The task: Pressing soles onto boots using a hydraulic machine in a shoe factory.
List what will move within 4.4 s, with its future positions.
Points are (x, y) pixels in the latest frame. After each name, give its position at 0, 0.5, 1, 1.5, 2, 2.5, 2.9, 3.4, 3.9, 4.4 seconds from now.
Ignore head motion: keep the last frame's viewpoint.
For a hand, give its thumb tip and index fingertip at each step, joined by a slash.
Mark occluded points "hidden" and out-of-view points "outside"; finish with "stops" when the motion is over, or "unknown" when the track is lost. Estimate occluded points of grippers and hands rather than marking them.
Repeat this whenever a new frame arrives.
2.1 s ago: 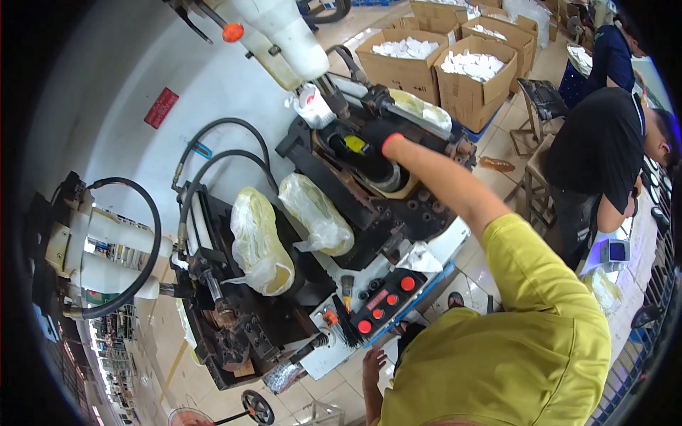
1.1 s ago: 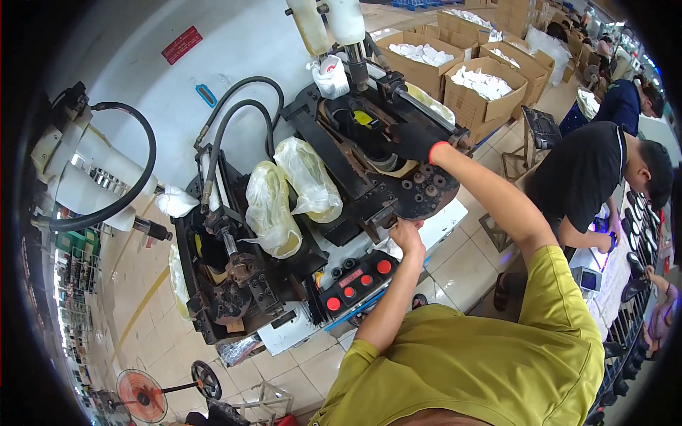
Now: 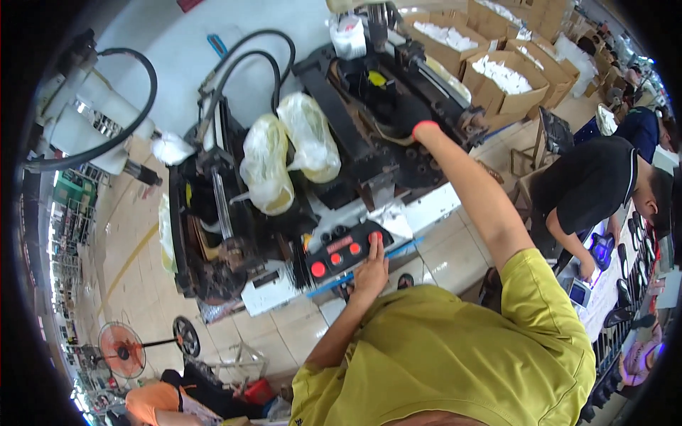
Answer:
black ankle boot with yellow tab: (382, 96) (385, 79) (382, 80) (375, 82) (375, 82) hidden hidden hidden hidden hidden
black ankle boot with yellow tab: (204, 202) (204, 202) (204, 202) (214, 200) (216, 202) (227, 196) (229, 195) (232, 200) (235, 197) (230, 198)
left hand: (387, 261)/(376, 240) (372, 266)/(370, 248) (211, 283)/(206, 266) (245, 244)/(240, 226) (245, 238)/(239, 231) (248, 234)/(244, 227) (241, 235)/(250, 217) (250, 241)/(249, 232) (250, 237)/(246, 228) (217, 248)/(211, 232)
right hand: (379, 110)/(390, 103) (382, 87)/(399, 85) (340, 87)/(354, 80) (205, 198)/(218, 185) (227, 198)/(242, 186) (210, 200)/(220, 185) (214, 202)/(227, 194) (216, 210)/(231, 199) (218, 211)/(233, 200) (218, 194)/(226, 190)

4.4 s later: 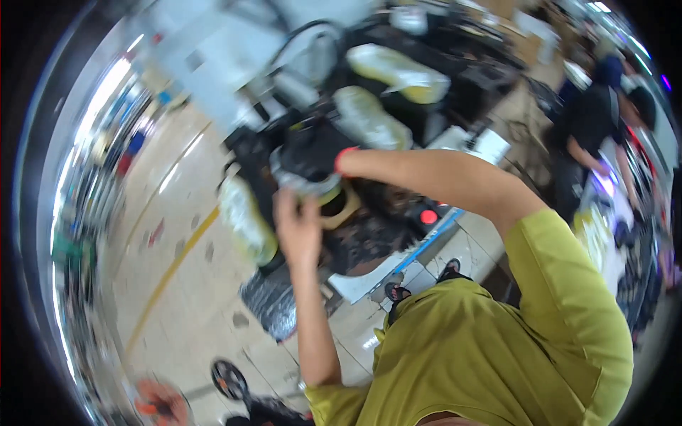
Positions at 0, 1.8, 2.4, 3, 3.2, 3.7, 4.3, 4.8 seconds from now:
black ankle boot with yellow tab: (307, 160) (538, 329) (532, 336) (572, 354) (571, 354) (576, 350) stops
yellow translucent sole mold: hidden hidden hidden (518, 332) (519, 332) (552, 316) (551, 317) (546, 319)
thin clear plastic wrap: hidden hidden hidden (521, 329) (521, 331) (551, 314) (551, 309) (539, 306)
left hand: (321, 193)/(306, 179) (515, 302)/(531, 311) (521, 301)/(543, 310) (532, 312)/(540, 307) (539, 306)/(541, 304) (547, 294)/(545, 289) (557, 285)/(550, 290) (531, 288)/(525, 291)
right hand: (303, 145)/(309, 143) (551, 301)/(555, 305) (546, 309)/(547, 312) (585, 360)/(575, 368) (584, 368)/(580, 372) (589, 347)/(588, 355) (549, 313)/(548, 317) (535, 314)/(532, 317)

